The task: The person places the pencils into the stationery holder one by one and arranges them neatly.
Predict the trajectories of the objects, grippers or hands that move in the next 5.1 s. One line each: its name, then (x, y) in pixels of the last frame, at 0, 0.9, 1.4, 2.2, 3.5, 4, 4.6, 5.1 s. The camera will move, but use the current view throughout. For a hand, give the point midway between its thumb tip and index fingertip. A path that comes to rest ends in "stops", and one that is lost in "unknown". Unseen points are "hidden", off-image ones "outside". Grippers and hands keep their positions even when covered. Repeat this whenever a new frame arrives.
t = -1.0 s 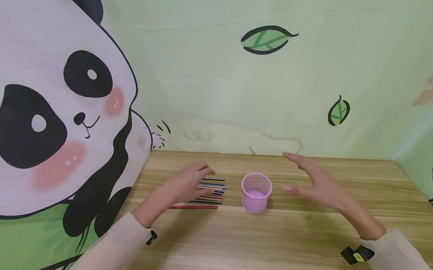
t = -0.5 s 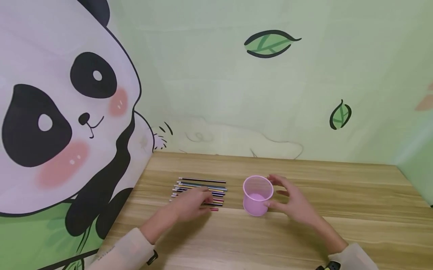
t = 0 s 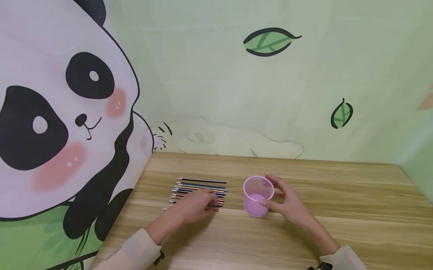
red pencil: (191, 210) (191, 211) (192, 212) (191, 212) (246, 178) (252, 168) (254, 183) (253, 183)
left hand: (213, 203) (215, 204) (215, 204) (215, 205) (248, 154) (245, 145) (250, 158) (249, 158)

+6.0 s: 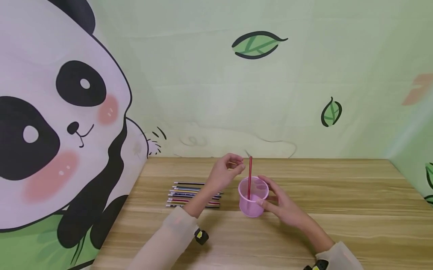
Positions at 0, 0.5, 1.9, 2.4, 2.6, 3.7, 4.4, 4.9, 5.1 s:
black striped pencil: (193, 206) (193, 206) (193, 209) (193, 209) (193, 209) (193, 209) (195, 210) (210, 209) (225, 198)
left hand: (239, 161) (226, 174) (213, 203) (213, 205) (213, 205) (213, 205) (215, 204) (225, 187) (230, 174)

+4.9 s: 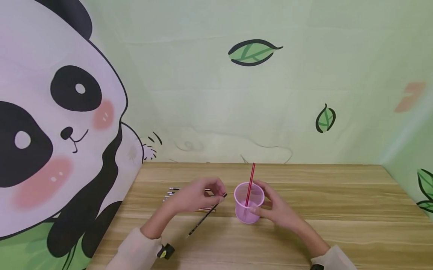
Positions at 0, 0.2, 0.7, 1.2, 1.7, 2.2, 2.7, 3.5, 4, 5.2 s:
black striped pencil: (206, 215) (221, 203) (238, 175) (242, 178) (244, 189) (244, 189) (245, 188) stops
left hand: (221, 192) (226, 179) (230, 152) (238, 155) (241, 164) (243, 164) (243, 166) (230, 179) (215, 196) (208, 207)

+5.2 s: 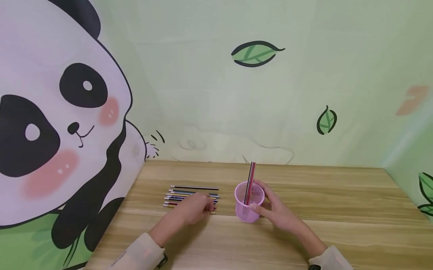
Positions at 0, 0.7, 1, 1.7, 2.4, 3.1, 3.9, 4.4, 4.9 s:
yellow pencil: (189, 210) (190, 210) (190, 210) (190, 210) (190, 211) (191, 210) (207, 213) (238, 184) (243, 177)
left hand: (209, 206) (209, 206) (209, 206) (210, 204) (210, 204) (209, 204) (223, 194) (236, 163) (238, 154)

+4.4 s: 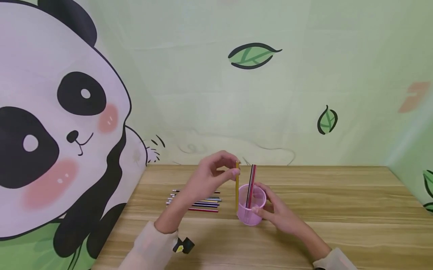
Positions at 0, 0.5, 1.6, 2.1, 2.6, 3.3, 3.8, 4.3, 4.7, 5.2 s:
yellow pencil: (237, 187) (243, 181) (246, 189) stops
left hand: (235, 166) (238, 157) (243, 167) (243, 169) (230, 175) (212, 204) (212, 207) (212, 206) (212, 206) (217, 204)

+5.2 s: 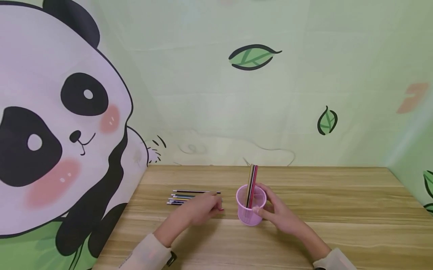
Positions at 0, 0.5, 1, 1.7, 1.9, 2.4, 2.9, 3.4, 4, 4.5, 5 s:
red striped pencil: (197, 212) (214, 208) (230, 197) (247, 184) (250, 188) (254, 191) stops
left hand: (218, 204) (231, 194) (239, 179) (239, 162) (244, 165) (251, 171) (253, 171) (251, 175) (239, 174) (221, 182) (211, 200)

